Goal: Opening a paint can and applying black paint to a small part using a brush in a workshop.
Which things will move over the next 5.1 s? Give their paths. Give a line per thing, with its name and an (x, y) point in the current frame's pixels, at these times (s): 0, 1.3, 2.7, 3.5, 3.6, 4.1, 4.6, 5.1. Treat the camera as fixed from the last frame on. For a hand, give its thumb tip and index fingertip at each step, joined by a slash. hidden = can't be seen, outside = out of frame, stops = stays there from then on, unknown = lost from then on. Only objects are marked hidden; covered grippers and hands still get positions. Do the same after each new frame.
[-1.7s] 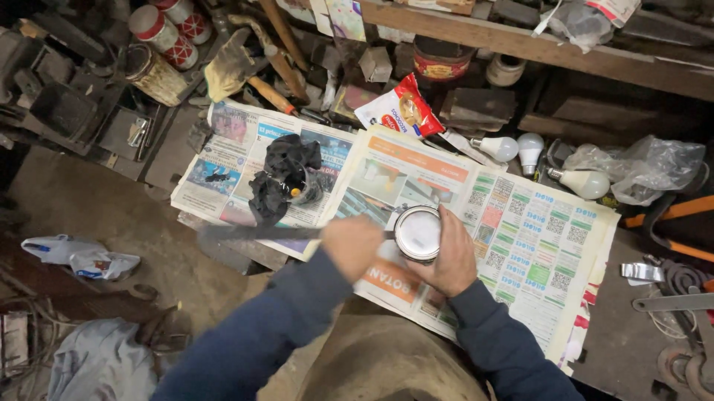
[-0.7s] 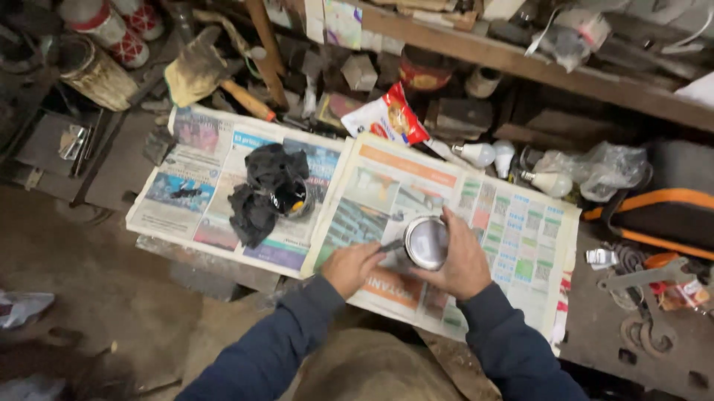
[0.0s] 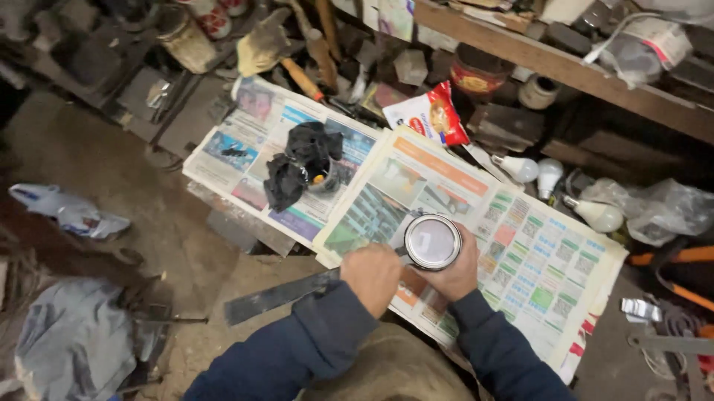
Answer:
flat dark metal strip: (312, 285) (332, 306) (231, 178) (230, 163) stops
can of black paint: (432, 245) (435, 244) (411, 229) (411, 231) (412, 234) (412, 229) (412, 231) (416, 235)
round metal can lid: (432, 242) (435, 237) (418, 230) (415, 229) (417, 232) (416, 227) (417, 229) (421, 231)
left hand: (385, 263)/(380, 266) (400, 277)/(395, 276) (255, 154)/(256, 137) (428, 268)/(424, 210) (427, 269)/(423, 210) (423, 265)/(420, 210) stops
right hand: (413, 264)/(456, 221) (418, 265)/(458, 224) (417, 267)/(420, 200) (415, 270)/(424, 204) (415, 271)/(424, 205) (404, 247)/(424, 206) (406, 251)/(425, 201) (408, 252)/(427, 208)

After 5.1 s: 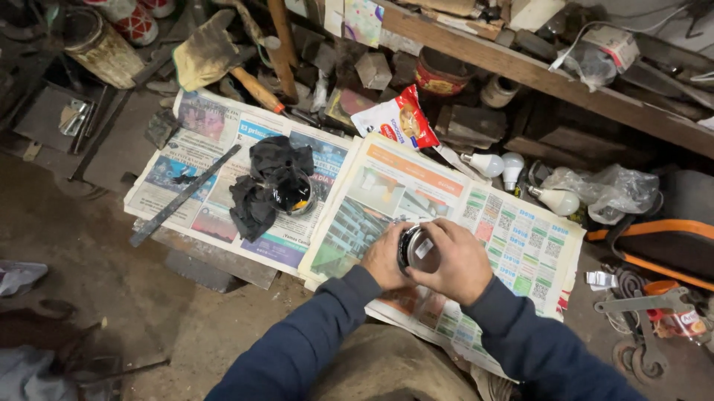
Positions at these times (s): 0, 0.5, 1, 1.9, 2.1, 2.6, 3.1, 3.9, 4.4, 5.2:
can of black paint: (414, 251) (414, 249) (416, 252) (424, 249) (424, 249) (424, 249) (424, 249) (429, 250) stops
round metal can lid: (425, 250) (427, 247) (430, 252) (482, 184) (438, 183) (371, 185) stops
thin black paint-coated brush: hidden hidden hidden hidden hidden hidden (290, 186) (246, 191) (237, 203) (241, 207)
left hand: (421, 276)/(408, 222) (419, 274)/(409, 221) (421, 277)/(411, 223) (388, 309)/(364, 244) (357, 325)/(325, 270) (279, 262)/(268, 255) (291, 207)/(289, 196) (208, 192)/(219, 189) (217, 211)/(222, 202) (233, 215)/(230, 204)
right hand: (412, 271)/(425, 224) (415, 272)/(430, 225) (416, 269)/(433, 225) (525, 163)/(474, 161) (479, 145)/(427, 160) (467, 238)/(466, 224) (463, 290)/(477, 274) (416, 283)/(450, 247) (431, 264)/(456, 247) (270, 203)/(275, 200)

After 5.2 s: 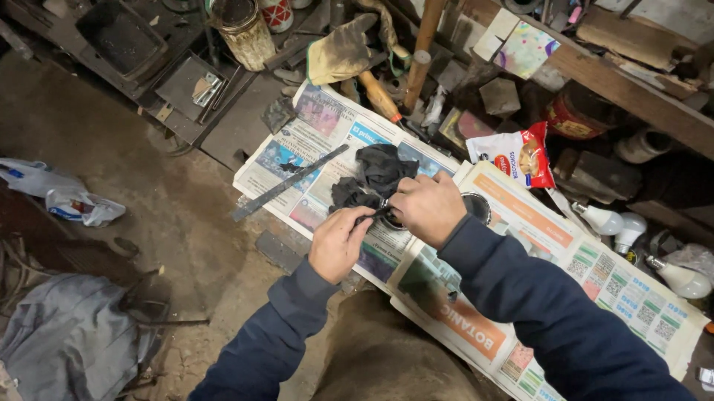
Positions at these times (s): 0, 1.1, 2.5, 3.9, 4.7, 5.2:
thin black paint-coated brush: (373, 214) (374, 217) (295, 314) outside (274, 336) (309, 360)
left hand: (369, 221)/(369, 210) (356, 236)/(362, 222) (271, 345)/(276, 332) outside (260, 331)/(258, 322) (296, 357)/(292, 351)
right hand: (397, 215)/(403, 212) (398, 210)/(398, 206) (331, 313)/(315, 293) outside outside outside

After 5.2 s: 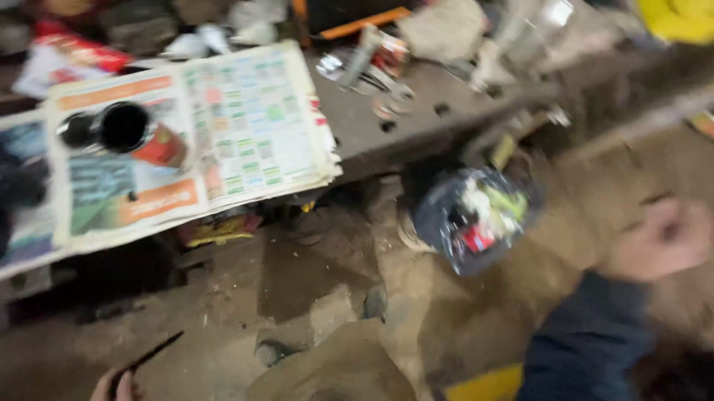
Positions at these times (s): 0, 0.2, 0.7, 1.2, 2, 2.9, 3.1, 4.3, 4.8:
can of black paint: (139, 134) (139, 134) (139, 134) (139, 134) (117, 134) (119, 132) (116, 126) stops
thin black paint-coated brush: (148, 356) (166, 354) (158, 331) (41, 265) outside (54, 122) (50, 116) (155, 105) (180, 99)
left hand: (124, 367)/(123, 369) (147, 376)/(145, 371) (135, 368)/(131, 356) outside outside outside/(9, 118) outside/(6, 116) (96, 91)/(116, 102) (143, 96)/(159, 95)
right hand: (667, 207)/(676, 204) (496, 205)/(508, 199) (318, 190)/(307, 162) (324, 164)/(322, 164) (144, 186)/(160, 121) (122, 173)/(148, 112) (112, 163)/(127, 98) (185, 140)/(199, 103) (220, 120)/(220, 97)

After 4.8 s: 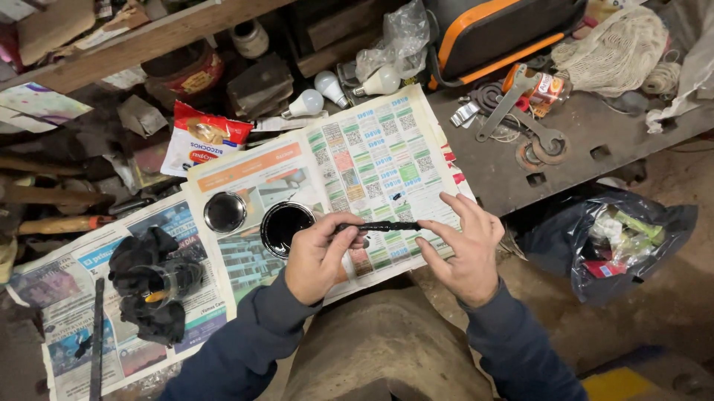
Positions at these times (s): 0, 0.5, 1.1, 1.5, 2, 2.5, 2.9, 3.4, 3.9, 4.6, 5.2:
thin black paint-coated brush: (382, 226) (380, 227) (400, 224) (404, 235) (399, 237) (401, 237) (400, 240) (397, 242) (387, 237) (380, 238) (381, 239)
left hand: (350, 231)/(359, 223) (354, 234)/(361, 226) (356, 232)/(365, 229) (368, 249)/(374, 245) (362, 258)/(373, 252) (364, 255)/(374, 249) (364, 254)/(374, 249) (364, 256)/(373, 247) (349, 245)/(363, 246) (344, 250)/(358, 252) (348, 255)/(357, 246)
right hand: (420, 244)/(422, 221) (418, 235)/(421, 222) (424, 233)/(433, 217) (434, 237)/(431, 221) (427, 236)/(425, 229) (427, 238)/(425, 225) (433, 236)/(425, 226) (434, 219)/(434, 210) (420, 233)/(418, 218) (438, 223)/(438, 199) (415, 230)/(412, 223)

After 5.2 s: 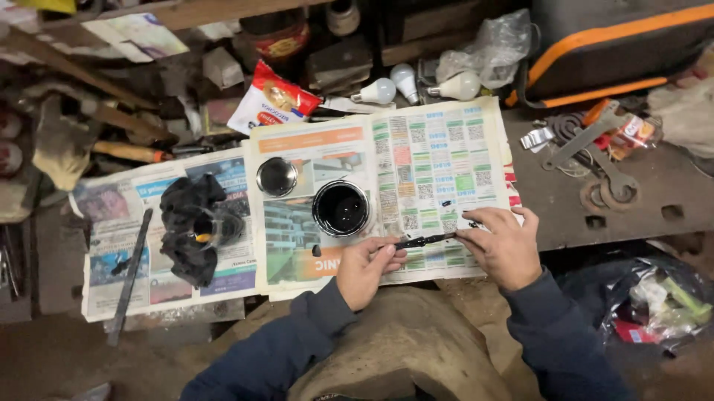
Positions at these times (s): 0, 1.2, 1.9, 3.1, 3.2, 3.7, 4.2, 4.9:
right hand: (461, 240)/(460, 233) (438, 244)/(436, 236) (449, 246)/(447, 223) (447, 249)/(444, 235) (447, 249)/(445, 237) (446, 246)/(447, 236) (445, 249)/(446, 240) (442, 247)/(439, 231)

